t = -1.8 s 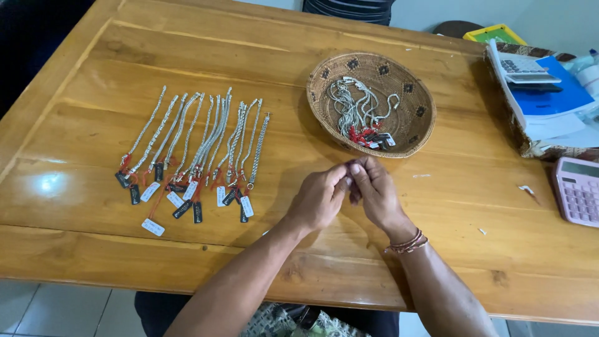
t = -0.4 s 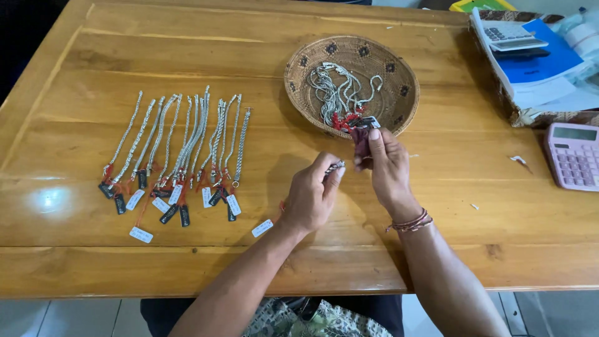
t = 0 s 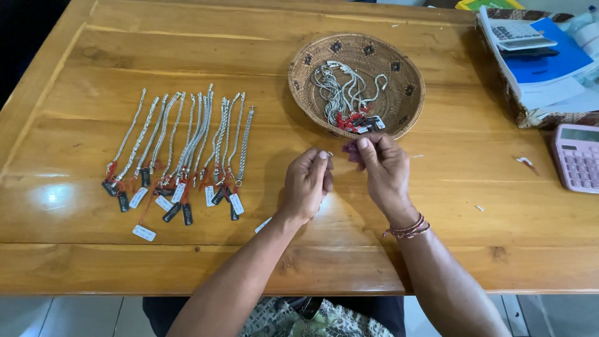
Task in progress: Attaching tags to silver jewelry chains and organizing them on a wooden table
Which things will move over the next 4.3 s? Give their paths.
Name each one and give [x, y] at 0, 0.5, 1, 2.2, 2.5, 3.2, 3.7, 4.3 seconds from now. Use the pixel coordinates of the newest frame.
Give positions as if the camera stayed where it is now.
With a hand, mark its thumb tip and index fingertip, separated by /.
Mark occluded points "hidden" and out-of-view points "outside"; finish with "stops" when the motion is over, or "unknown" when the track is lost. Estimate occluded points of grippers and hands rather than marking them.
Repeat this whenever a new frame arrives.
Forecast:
silver chain bracelet with red string and tag: [327, 156] [326, 160] [330, 162] [326, 159] [287, 185] [286, 184] [287, 182] [330, 164]
small purple polishing cloth: [354, 152] [332, 156] hidden [336, 156] [339, 151] [336, 152] [338, 159] [350, 156]
left hand: [324, 154]/[333, 168] [324, 161]/[336, 170] [331, 160]/[345, 165] [325, 157]/[336, 167] [338, 158]/[353, 155] [331, 159]/[341, 163] [335, 161]/[344, 167] [331, 166]/[344, 163]
right hand: [363, 139]/[356, 144] [334, 160]/[335, 153] [338, 152]/[334, 157] [344, 152]/[336, 142] [343, 150]/[335, 145] [342, 152]/[339, 151] [343, 152]/[341, 156] [361, 144]/[354, 146]

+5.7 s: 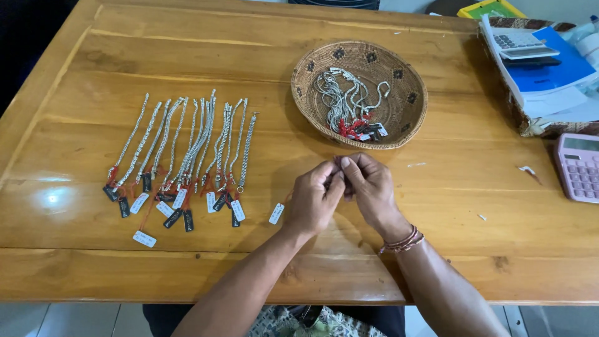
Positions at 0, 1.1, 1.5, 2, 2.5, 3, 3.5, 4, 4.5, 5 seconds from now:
silver chain bracelet with red string and tag: [329, 180] [324, 166] [322, 163] [333, 171] [336, 176] [340, 173] [328, 171] [332, 174] stops
small purple polishing cloth: [339, 164] [346, 163] [364, 151] [339, 163] [341, 167] [342, 165] [337, 169] [337, 171] [343, 169] [346, 168]
left hand: [341, 175]/[344, 182] [335, 167]/[336, 167] [327, 164]/[330, 165] [338, 169]/[343, 176] [347, 175]/[347, 184] [340, 176]/[341, 183] [329, 168]/[334, 174] [341, 170]/[347, 179] [338, 175]/[343, 183] [339, 174]/[345, 185]
right hand: [346, 161]/[338, 168] [336, 175]/[334, 170] [372, 148]/[367, 156] [343, 161]/[338, 162] [347, 159]/[341, 169] [347, 160]/[340, 162] [343, 163]/[336, 162] [343, 161]/[336, 162] [350, 155]/[345, 166] [346, 156]/[340, 171]

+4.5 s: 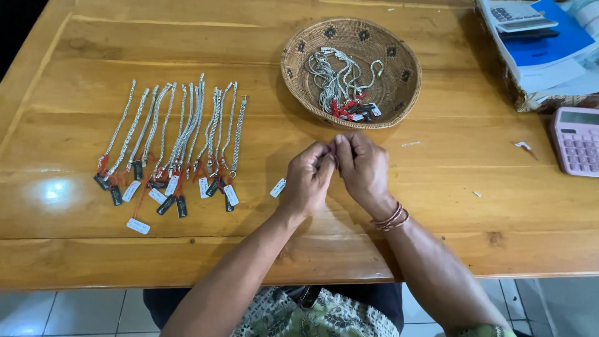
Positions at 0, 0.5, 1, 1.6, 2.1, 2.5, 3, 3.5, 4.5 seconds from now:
silver chain bracelet with red string and tag: [329, 156] [328, 154] [333, 147] [324, 151] [324, 153] [327, 154] [323, 168] [324, 172] [327, 154]
small purple polishing cloth: [334, 150] [337, 148] [340, 147] [326, 142] [327, 142] [329, 140] [343, 142] [322, 145] [332, 144]
left hand: [330, 156]/[334, 164] [330, 155]/[337, 166] [332, 151]/[341, 162] [323, 149]/[335, 151] [322, 152]/[336, 154] [323, 157]/[338, 160] [321, 151]/[335, 152] [319, 148]/[334, 161] [324, 158]/[336, 162]
right hand: [341, 135]/[336, 147] [336, 136]/[331, 152] [350, 129]/[338, 142] [331, 140]/[333, 138] [328, 143]/[333, 140] [332, 139]/[335, 136] [345, 138]/[347, 136] [330, 146]/[330, 146] [333, 145]/[334, 141]

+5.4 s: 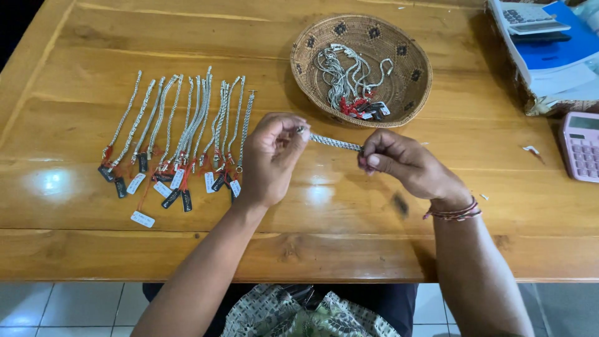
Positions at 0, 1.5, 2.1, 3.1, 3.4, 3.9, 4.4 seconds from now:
silver chain bracelet with red string and tag: [344, 145] [327, 179] [345, 171] [337, 178] [346, 174] [338, 179] [334, 176]
small purple polishing cloth: [363, 155] [333, 174] [314, 188] [348, 168] [356, 166] [368, 164] [363, 161]
left hand: [303, 126]/[303, 124] [309, 196]/[303, 199] [310, 198]/[301, 204] [308, 201]/[301, 205] [308, 203]/[300, 206] [298, 198]/[293, 200] [295, 201]/[298, 186]
right hand: [369, 160]/[362, 159] [336, 180]/[334, 174] [311, 192]/[308, 188] [351, 171]/[346, 166] [314, 200]/[310, 195] [370, 165]/[365, 157] [365, 165]/[357, 155]

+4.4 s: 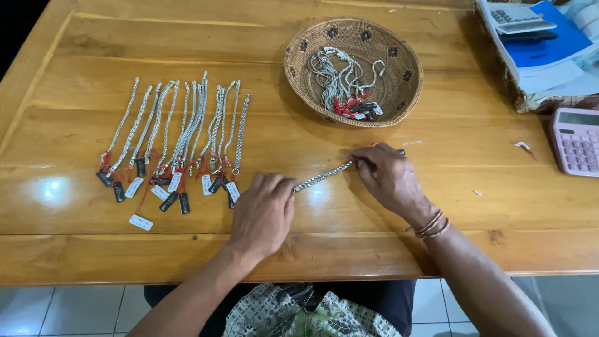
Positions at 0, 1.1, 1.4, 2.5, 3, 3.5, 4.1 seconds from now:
silver chain bracelet with red string and tag: [328, 175] [322, 174] [337, 164] [337, 167] [326, 178] [327, 181] [332, 184]
small purple polishing cloth: [356, 159] [328, 167] [303, 179] [311, 184] [338, 167] [349, 164] [353, 166]
left hand: [290, 200]/[293, 185] [300, 216]/[294, 190] [304, 204]/[295, 190] [299, 199]/[292, 197] stops
right hand: [358, 163]/[350, 153] [329, 171]/[325, 165] [304, 183]/[299, 177] [312, 186]/[309, 182] [339, 172]/[337, 168] [350, 167]/[348, 163] [356, 169]/[352, 163]

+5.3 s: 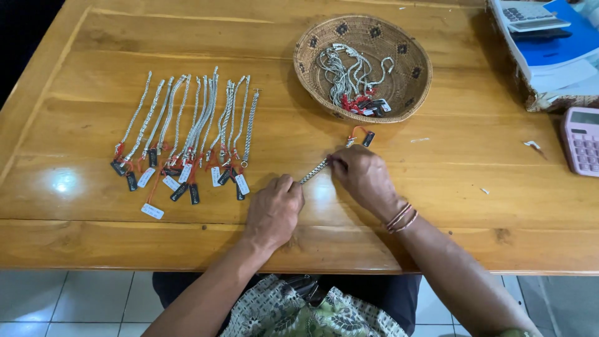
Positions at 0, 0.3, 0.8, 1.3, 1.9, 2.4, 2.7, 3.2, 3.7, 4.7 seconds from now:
silver chain bracelet with red string and tag: [320, 168] [334, 154] [321, 166] [322, 174] [317, 180] [303, 182] [300, 184] [309, 182] [304, 184] [301, 186]
small purple polishing cloth: [331, 160] [302, 176] [344, 155] [345, 158] [324, 167] [318, 184] [309, 187] [303, 187] [308, 188] [311, 180]
left hand: [300, 194]/[296, 196] [297, 193]/[292, 199] [295, 197]/[290, 198] [293, 202]/[289, 195] [290, 198]/[286, 198] [292, 190]/[293, 178] [298, 190]/[303, 185] [306, 191]/[302, 193] [304, 195]/[302, 194] [292, 185]/[299, 186]
right hand: [336, 166]/[334, 162] [307, 182]/[304, 177] [351, 158]/[345, 152] [349, 159]/[343, 155] [327, 170]/[323, 163] [327, 168]/[315, 168] [315, 180]/[310, 175] [311, 183]/[308, 182] [314, 184]/[314, 182] [321, 171]/[320, 169]

